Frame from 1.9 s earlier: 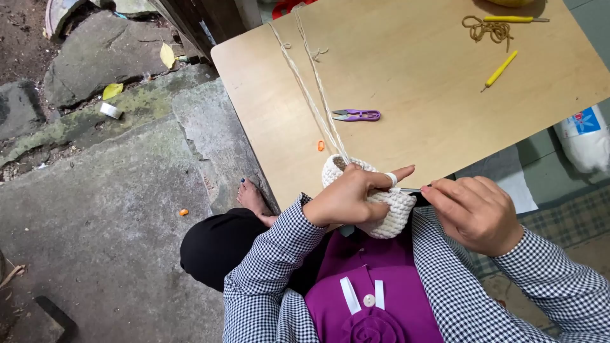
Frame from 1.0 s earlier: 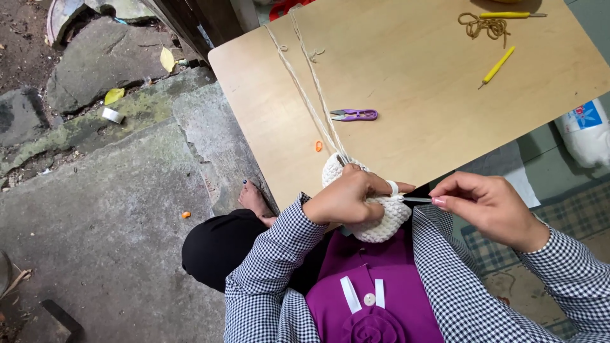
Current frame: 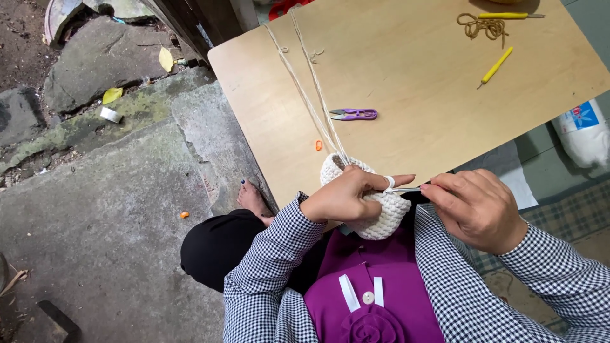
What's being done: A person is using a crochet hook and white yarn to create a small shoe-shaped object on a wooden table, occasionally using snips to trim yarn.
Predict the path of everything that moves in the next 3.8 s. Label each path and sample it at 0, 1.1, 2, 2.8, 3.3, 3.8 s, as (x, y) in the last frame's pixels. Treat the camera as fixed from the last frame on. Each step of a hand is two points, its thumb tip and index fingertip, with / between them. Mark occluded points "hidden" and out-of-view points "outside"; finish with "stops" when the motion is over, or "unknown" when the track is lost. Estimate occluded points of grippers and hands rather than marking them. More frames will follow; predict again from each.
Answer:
white crocheted shoe: (381, 217) (390, 204) (389, 204) (384, 198) (396, 133) (382, 139)
pink-handled crochet hook: (417, 189) (409, 182) (395, 171) (419, 169) (409, 154) (414, 164)
white yarn: (313, 105) (312, 104) (312, 103) (309, 108) (327, 75) (322, 74)
left hand: (369, 207)/(411, 188) (395, 198)/(369, 200) (397, 200)/(375, 198) (333, 145)/(349, 138) (362, 185)/(389, 155) (339, 158)/(342, 146)
right hand: (435, 194)/(424, 187) (421, 192)/(402, 178) (408, 173)/(393, 168) (415, 183)/(416, 183) (425, 147)/(417, 148) (411, 174)/(416, 165)

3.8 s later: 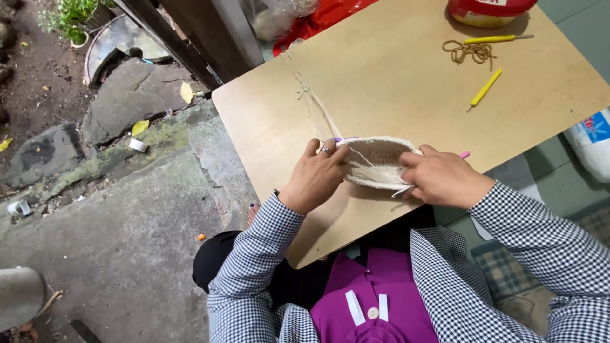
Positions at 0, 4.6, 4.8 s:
white yarn: (316, 105) (412, 161) (408, 169)
left hand: (337, 182)/(339, 171) (448, 191)/(473, 176) (437, 198)/(446, 202)

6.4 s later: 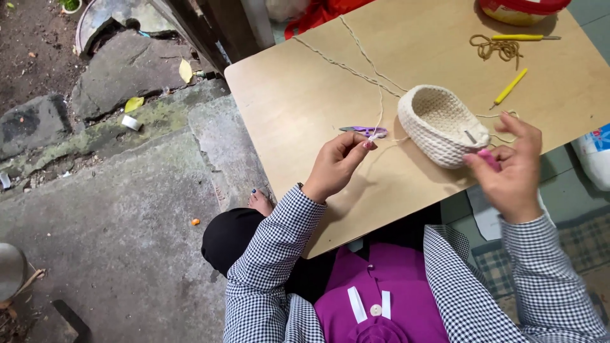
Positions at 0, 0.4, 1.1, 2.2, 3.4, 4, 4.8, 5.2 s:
white crocheted shoe: (441, 126) (421, 124) (415, 127) (421, 129) (419, 130) (411, 130) (386, 216) (394, 208)
pink-handled crochet hook: (482, 152) (417, 160) (417, 159) (443, 146) (426, 166) (434, 160) (414, 163) (405, 165)
white yarn: (379, 114) (378, 88) (381, 84) (379, 107) (372, 104) (372, 91) stops
left hand: (368, 144)/(373, 149) (381, 148)/(383, 148) (392, 156)/(394, 156) (387, 176)/(395, 171) (353, 151)/(361, 144) (274, 133)/(272, 109) (385, 180)/(395, 162) (373, 167)/(373, 167)
right hand: (469, 159)/(498, 118) (425, 163)/(417, 152) (424, 162)/(419, 145) (447, 150)/(438, 137) (420, 166)/(413, 153) (437, 162)/(429, 131) (412, 175)/(389, 162) (395, 179)/(389, 145)

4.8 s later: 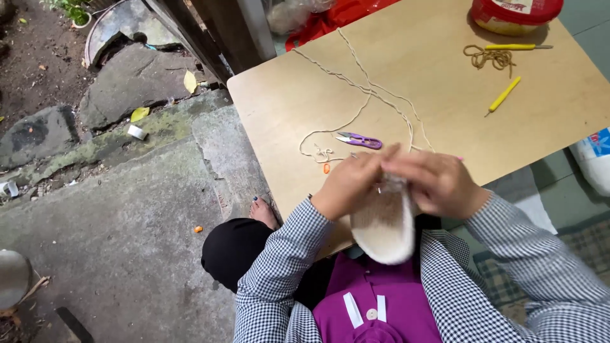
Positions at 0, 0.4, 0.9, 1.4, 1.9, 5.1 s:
white crocheted shoe: (383, 219) (392, 211) (388, 203) (394, 211) (393, 211) (509, 227)
pink-handled crochet hook: (411, 168) (402, 170) (403, 166) (396, 171) (393, 164) hidden
white yarn: (369, 95) (366, 96) (362, 101) (365, 96) (365, 97) (318, 157)
left hand: (383, 184)/(392, 166) (370, 172)/(371, 171) (310, 181)/(299, 181) (376, 190)/(370, 165) (367, 174)/(369, 173) (300, 115)/(303, 109)
right hand: (407, 178)/(384, 166) (392, 183)/(386, 150) (399, 175)/(390, 164) (392, 174)/(385, 168) (385, 176)/(394, 166) (580, 257)/(582, 238)

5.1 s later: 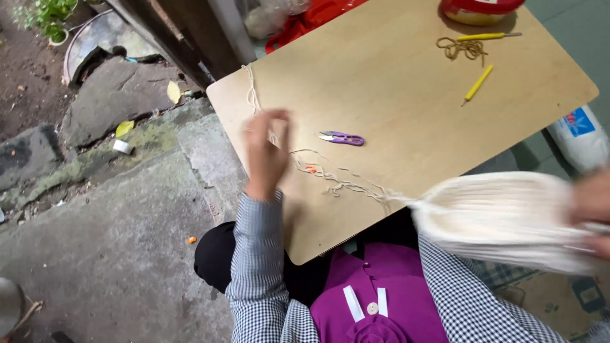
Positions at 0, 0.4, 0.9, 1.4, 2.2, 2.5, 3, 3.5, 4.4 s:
white crocheted shoe: (500, 219) (367, 191) (367, 201) (359, 185) (362, 195) (363, 192) (348, 184) (348, 187) (373, 197)
pink-handled crochet hook: hidden (394, 189) (392, 179) (388, 183) (398, 200) (389, 202) (385, 192) (384, 194) (392, 198)
white yarn: (305, 164) (269, 138) (269, 143) (274, 144) stops
left hand: (284, 122)/(286, 116) (376, 216)/(375, 185) (353, 178)/(355, 173) (375, 210)/(368, 179) (369, 211)/(376, 193) (369, 209)/(376, 202) (375, 194)/(376, 184) (376, 208)/(373, 186) (376, 205)/(373, 199)
right hand: (571, 245)/(571, 226) (395, 202)/(407, 200) (392, 188)/(375, 181) (393, 187)/(381, 163) (431, 203)/(385, 199) (425, 212)/(390, 201) (390, 193)/(387, 187) (392, 202)/(380, 192) (402, 204)/(383, 190)

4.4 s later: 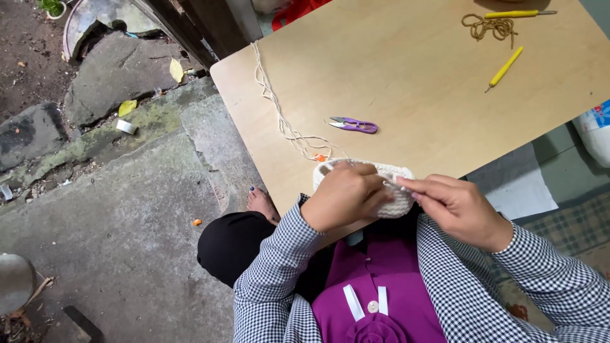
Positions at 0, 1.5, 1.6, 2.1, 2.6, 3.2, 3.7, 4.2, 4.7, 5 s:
white crocheted shoe: (384, 187) (384, 213) (383, 216) (383, 221) (386, 211) (360, 175) (378, 187) (387, 206) (369, 173) (392, 213)
pink-handled crochet hook: (405, 189) (418, 188) (419, 190) (426, 201) (402, 197) (399, 192) (396, 187) (404, 196) (410, 193) (418, 191)
left hand: (387, 195)/(384, 188) (386, 208)/(365, 196) (380, 208)/(362, 193) (378, 213)/(372, 205) (383, 205)/(368, 209) (396, 198)/(406, 170) (394, 197)/(390, 189) (385, 196)/(392, 187) (399, 194)/(401, 182) (392, 209)/(385, 196)
right hand: (415, 194)/(395, 180) (434, 194)/(423, 188) (435, 196)/(425, 189) (434, 208)/(424, 197) (431, 205)/(404, 193) (430, 205)/(404, 191) (409, 195)/(398, 188) (435, 207)/(411, 198) (413, 196)/(405, 176) (424, 196)/(421, 185)

